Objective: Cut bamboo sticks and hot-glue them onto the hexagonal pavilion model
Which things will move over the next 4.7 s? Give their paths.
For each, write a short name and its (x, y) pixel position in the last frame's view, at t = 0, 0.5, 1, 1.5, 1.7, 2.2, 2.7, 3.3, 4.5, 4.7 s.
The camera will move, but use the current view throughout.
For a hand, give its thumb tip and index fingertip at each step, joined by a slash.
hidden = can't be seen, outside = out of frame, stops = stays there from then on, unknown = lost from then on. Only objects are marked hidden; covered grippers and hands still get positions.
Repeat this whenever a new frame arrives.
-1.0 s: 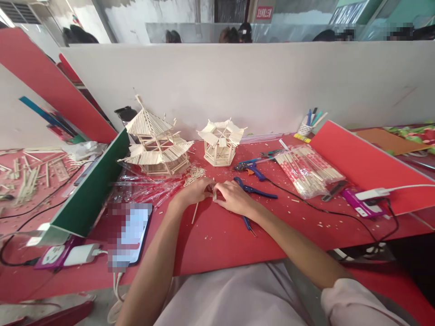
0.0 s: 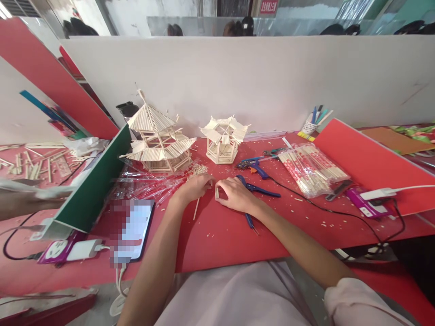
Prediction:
bunch of short bamboo pieces: (217, 193) (217, 192) (221, 184) (221, 181) (222, 183) (224, 187) (224, 186) (224, 184) (224, 182) (223, 180)
left hand: (207, 186)/(214, 186) (202, 183)/(214, 180) (208, 185)/(218, 182) (229, 183)/(222, 187) (231, 186)/(224, 188) (227, 190)/(224, 195) (229, 186)/(224, 192) (227, 185)/(227, 190) (226, 182)/(225, 188) (227, 180)/(224, 186)
right hand: (216, 198)/(216, 190) (216, 199)/(213, 189) (219, 190)/(217, 179) (220, 186)/(219, 175) (225, 178)/(223, 176) (227, 183)/(227, 186) (227, 182)/(227, 185) (225, 179)/(226, 183) (230, 179)/(230, 183) (233, 174)/(234, 175)

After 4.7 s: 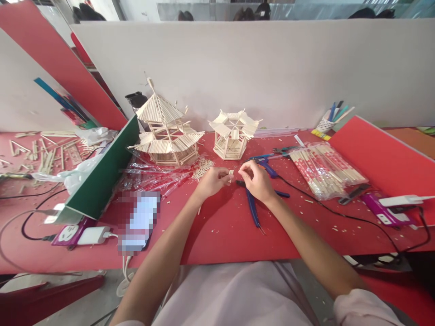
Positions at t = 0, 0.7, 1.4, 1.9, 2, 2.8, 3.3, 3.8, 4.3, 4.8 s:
left hand: (235, 176)/(231, 182) (234, 180)/(232, 175) (239, 184)/(242, 170) (240, 185)/(241, 168) (240, 185)/(241, 168) (240, 185)/(241, 170) (239, 179)/(238, 172) (236, 177)/(239, 176) (227, 173)/(232, 168) (219, 177)/(225, 174)
right hand: (240, 170)/(242, 171) (232, 176)/(232, 173) (237, 173)/(241, 164) (235, 176)/(238, 164) (235, 175)/(238, 164) (235, 176)/(238, 165) (236, 173)/(239, 169) (234, 174)/(241, 172) (237, 171)/(240, 168) (231, 178)/(232, 175)

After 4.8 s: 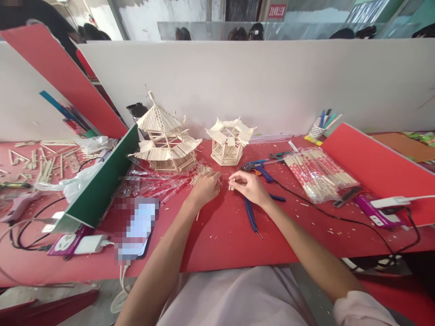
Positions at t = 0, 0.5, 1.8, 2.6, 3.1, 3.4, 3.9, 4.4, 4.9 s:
blue-handled cutter: (251, 202) (251, 202) (255, 197) (271, 204) stops
blue hot glue gun: (258, 167) (258, 167) (258, 167) (258, 167) (261, 165) (264, 164) (274, 150) (263, 134) (260, 133)
small open-topped hexagonal pavilion model: (229, 141) (229, 141) (231, 142) (230, 148) (229, 148) (229, 149) (231, 154) stops
bunch of short bamboo pieces: (232, 185) (225, 197) stops
left hand: (217, 183)/(222, 180) (216, 177)/(221, 171) (224, 164)/(228, 158) (219, 171)/(223, 169) (221, 165)/(219, 164) (220, 165)/(219, 169) (220, 172)/(220, 171) (209, 163)/(209, 165) (226, 170)/(216, 169)
right hand: (229, 183)/(230, 181) (223, 194)/(222, 194) (245, 191)/(248, 180) (260, 180)/(266, 180) (264, 174)/(264, 170) (270, 172)/(271, 168) (274, 160)/(269, 157) (258, 141)/(260, 146) (254, 142)/(253, 144)

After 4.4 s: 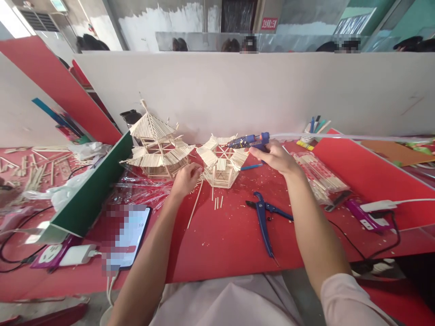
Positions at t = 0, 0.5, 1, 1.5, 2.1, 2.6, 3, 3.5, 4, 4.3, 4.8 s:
left hand: (202, 169)/(202, 171) (219, 175)/(209, 175) (215, 170)/(210, 174) (218, 167)/(216, 174) (201, 167)/(202, 172) (212, 169)/(208, 170) (210, 169)/(210, 174) (186, 160)/(184, 164) (207, 180)/(203, 183) (218, 173)/(211, 177) (214, 171)/(211, 175)
right hand: (248, 148)/(251, 153) (244, 149)/(244, 150) (247, 147)/(247, 150) (246, 149)/(255, 153) (245, 153)/(243, 152) (247, 153)/(250, 154) (246, 153)/(245, 152) (247, 154)/(249, 155) (247, 155)/(249, 155) stops

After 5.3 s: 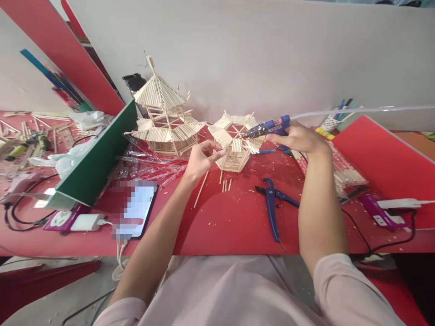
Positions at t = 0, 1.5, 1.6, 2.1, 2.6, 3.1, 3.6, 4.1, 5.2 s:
left hand: (228, 152)/(220, 152) (222, 147)/(217, 151) (216, 142)/(212, 147) (210, 145)/(205, 152) (224, 155)/(224, 151) (223, 147)/(221, 152) (222, 146)/(217, 152) (187, 135)/(186, 147) (229, 158)/(221, 163)
right hand: (264, 138)/(263, 137) (264, 138)/(269, 138) (265, 139)/(269, 138) (267, 139)/(274, 140) (266, 139)/(276, 142) (267, 139)/(274, 143) (267, 139)/(274, 143) (268, 138)/(273, 143) (271, 137)/(276, 141)

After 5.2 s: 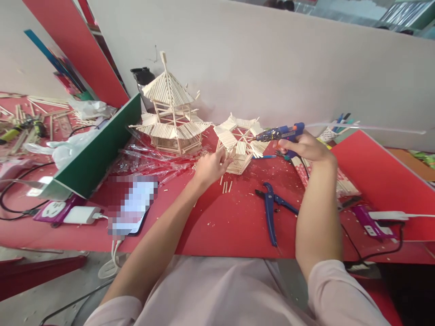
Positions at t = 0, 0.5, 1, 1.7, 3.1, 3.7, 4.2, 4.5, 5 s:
left hand: (232, 160)/(224, 164) (233, 160)/(231, 160) (236, 159)/(233, 153) (248, 177)/(244, 179) (230, 148)/(220, 159) (219, 146)/(206, 145) (232, 153)/(222, 158) (228, 150)/(223, 154) (217, 142)/(209, 148)

